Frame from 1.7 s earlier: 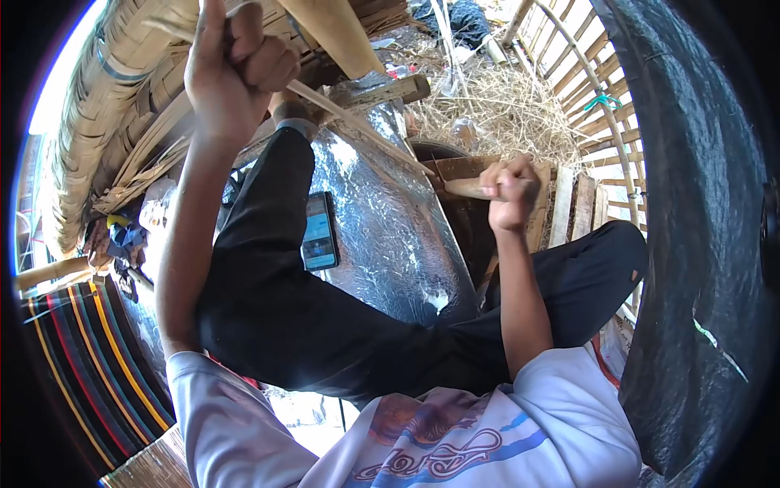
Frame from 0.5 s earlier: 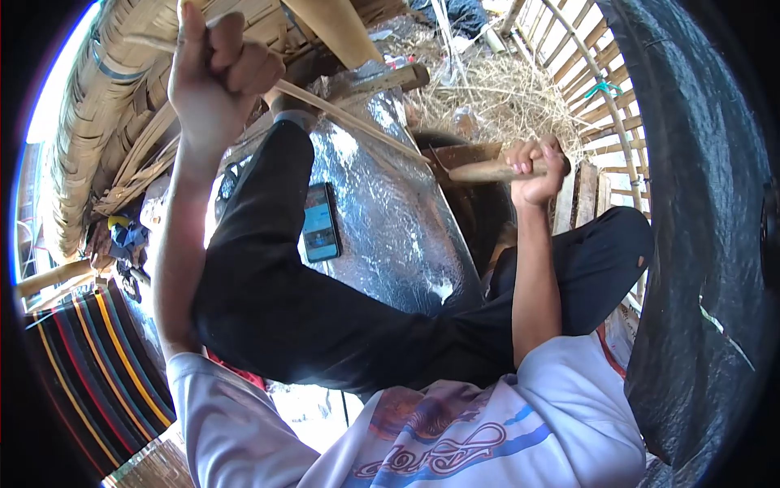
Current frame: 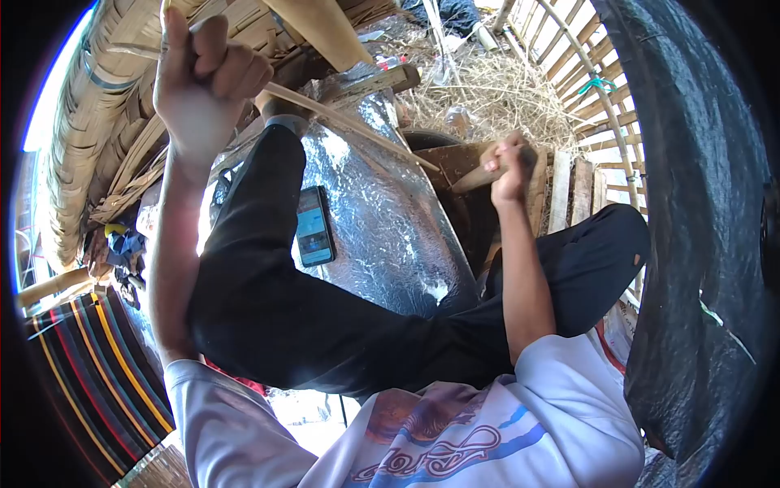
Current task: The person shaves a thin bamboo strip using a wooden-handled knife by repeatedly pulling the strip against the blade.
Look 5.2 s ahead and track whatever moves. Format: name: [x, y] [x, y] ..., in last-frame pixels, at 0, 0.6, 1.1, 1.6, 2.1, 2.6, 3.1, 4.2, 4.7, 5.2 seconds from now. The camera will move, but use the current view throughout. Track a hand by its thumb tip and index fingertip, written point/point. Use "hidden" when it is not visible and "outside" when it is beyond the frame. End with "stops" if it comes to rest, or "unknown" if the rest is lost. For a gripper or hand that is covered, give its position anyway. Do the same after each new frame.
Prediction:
thin bamboo strip: [282, 98] [288, 95] [289, 94] [284, 93] [289, 87] [287, 98] [291, 101] [347, 125] [371, 131] [368, 133]
wooden-handled knife: [473, 179] [473, 185] [472, 181] [463, 181] [472, 181] [469, 181] [475, 174] [480, 166] [492, 163] [510, 161]
right hand: [506, 145]/[508, 156] [498, 145]/[501, 161] [496, 145]/[498, 156] [474, 144]/[479, 158] [498, 144]/[500, 158] [494, 142]/[498, 156] [517, 141]/[518, 155] [487, 127]/[491, 146] [502, 129]/[501, 144] [521, 121]/[518, 141]

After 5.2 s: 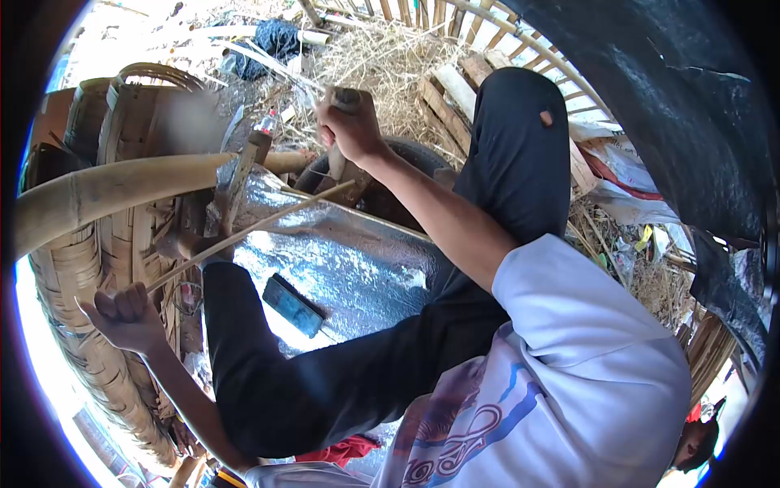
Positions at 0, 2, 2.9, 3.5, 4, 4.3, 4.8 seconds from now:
thin bamboo strip: [229, 240] [216, 247] [211, 250] [207, 253] [144, 285] [126, 306] [144, 313]
wooden-handled knife: [338, 152] [338, 174] [332, 187] [325, 187] [320, 195] [310, 197] [294, 217]
right hand: [313, 116]/[327, 131] [310, 158]/[329, 165] [305, 160]/[328, 166] [302, 172]/[324, 176] [298, 175]/[318, 174] [305, 148]/[328, 152] [292, 171]/[316, 173]

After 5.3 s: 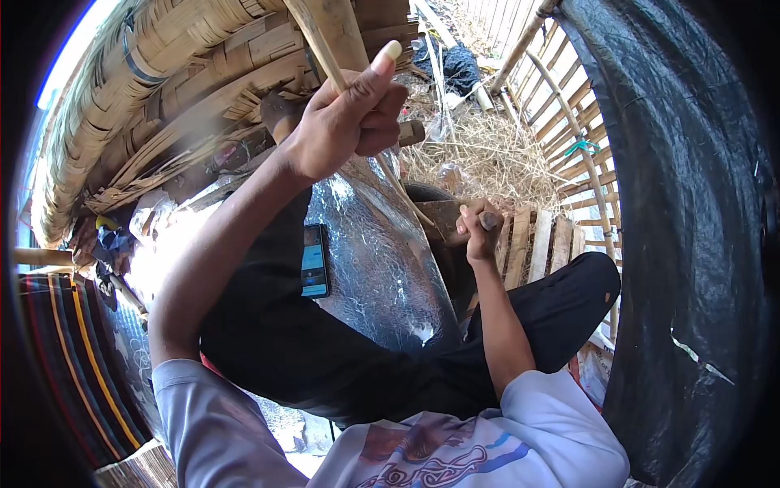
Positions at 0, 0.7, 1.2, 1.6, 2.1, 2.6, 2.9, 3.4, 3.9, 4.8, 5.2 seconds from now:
thin bamboo strip: [379, 160] [377, 144] [389, 146] [381, 142] [380, 151] [376, 154] [379, 155] [372, 147] stops
wooden-handled knife: [458, 237] [463, 221] [456, 234] [457, 231] [461, 230] [463, 229] [467, 231] [464, 226] [463, 226] [462, 236] [460, 238]
left hand: [384, 54]/[353, 120] [387, 52]/[355, 101] [401, 53]/[367, 103] [393, 52]/[359, 102] [390, 56]/[355, 107] [386, 58]/[352, 108] [387, 59]/[353, 112] [366, 57]/[339, 105] unknown
right hand: [470, 211]/[475, 220] [512, 204]/[511, 213] [468, 213]/[477, 220] [477, 211]/[485, 220] [490, 213]/[494, 222] [508, 211]/[508, 221] [505, 205]/[507, 218] [506, 206]/[507, 216] [501, 206]/[504, 217] [478, 209]/[484, 221] [470, 207]/[477, 218]

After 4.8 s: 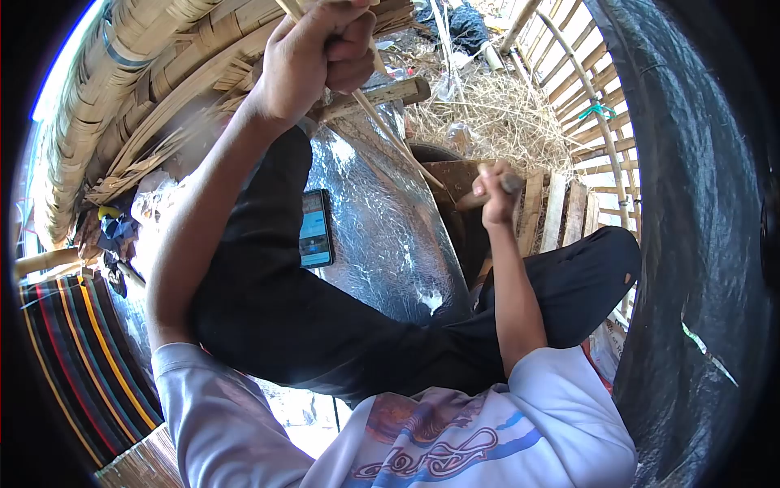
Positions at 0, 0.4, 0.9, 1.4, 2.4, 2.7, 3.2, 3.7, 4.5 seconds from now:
thin bamboo strip: [361, 98] [361, 97] [366, 105] [366, 94] [366, 79] [366, 78] [379, 73] [386, 69] [417, 80]
wooden-handled knife: [472, 199] [469, 201] [472, 199] [473, 197] [476, 196] [476, 196] [477, 196] [486, 192] [485, 194]
left hand: outside/[310, 55] outside/[315, 56] outside/[316, 63] outside/[360, 18] outside/[340, 17] outside/[361, 31] outside [376, 2]/[375, 3] [390, 15]/[389, 60]
right hand: [489, 169]/[496, 182] [481, 167]/[489, 180] [480, 162]/[488, 175] [486, 161]/[490, 174] [490, 159]/[495, 173] [491, 159]/[495, 174] [491, 159]/[495, 173] [522, 155]/[524, 168] [517, 156]/[519, 171]

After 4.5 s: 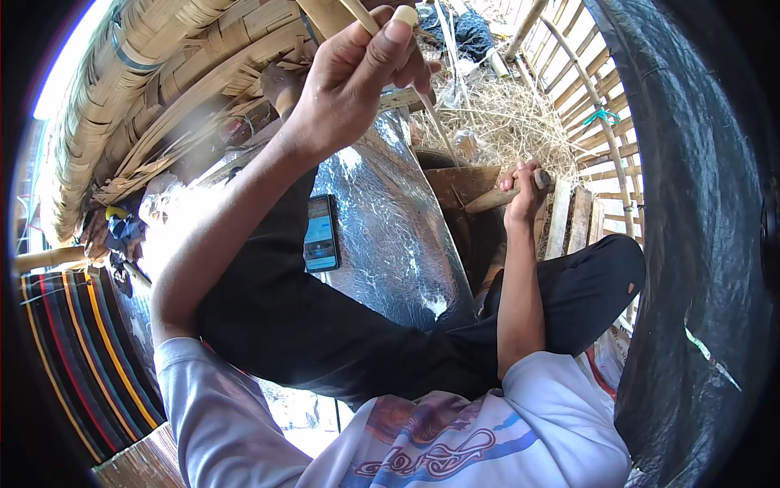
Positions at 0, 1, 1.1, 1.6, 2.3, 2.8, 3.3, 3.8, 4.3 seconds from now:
thin bamboo strip: [418, 89] [350, 107] [351, 107] [361, 91] [355, 103] [358, 104] [361, 104] stops
wooden-handled knife: [489, 200] [488, 200] [488, 199] [499, 179] [513, 180] [496, 174] [500, 173] [493, 167] [489, 167]
left hand: [391, 27]/[392, 70] [350, 36]/[325, 87] [362, 39]/[333, 91] [374, 25]/[361, 69] [325, 34]/[350, 102] [323, 39]/[344, 103] [338, 40]/[348, 101] [337, 33]/[348, 93] [332, 29]/[337, 86]
right hand: [520, 163]/[522, 177] [517, 161]/[517, 175] [520, 161]/[520, 175] [594, 189]/[587, 196] [621, 196]/[609, 199] [578, 167]/[572, 176] [552, 156]/[553, 169] [529, 139]/[532, 155] [527, 138]/[529, 153]

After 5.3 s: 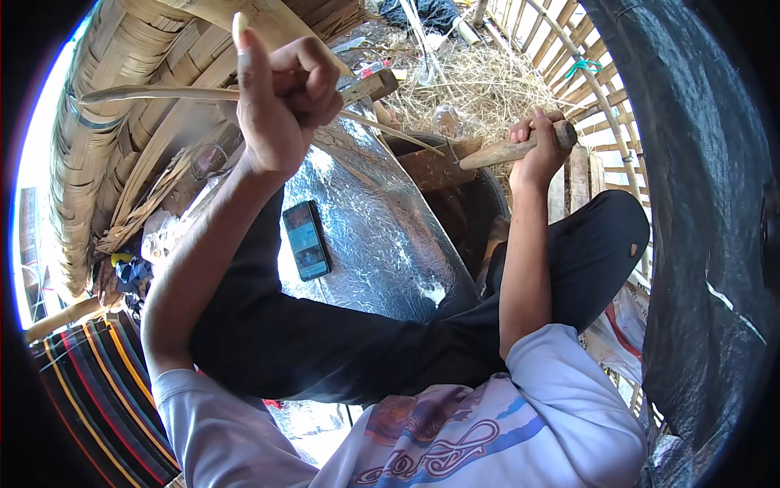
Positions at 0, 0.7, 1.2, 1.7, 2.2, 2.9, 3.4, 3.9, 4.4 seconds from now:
thin bamboo strip: [299, 104] [284, 116] [281, 114] [282, 112] [274, 110] [271, 106] [280, 102] [272, 107] [277, 113]
wooden-handled knife: [490, 155] [456, 152] [462, 155] [457, 159] [459, 154] [453, 143] [457, 160] [454, 149] [450, 153]
left hand: [223, 41]/[302, 93] [288, 49]/[289, 110] [276, 49]/[274, 100] [272, 46]/[271, 94] [271, 48]/[266, 96] [259, 47]/[255, 90] stops
right hand: [537, 110]/[539, 130] [495, 122]/[496, 140] [491, 119]/[497, 137] [474, 122]/[477, 139] [491, 115]/[496, 133] [495, 103]/[500, 121] [472, 119]/[479, 136] [482, 116]/[489, 129] [493, 114]/[499, 130]

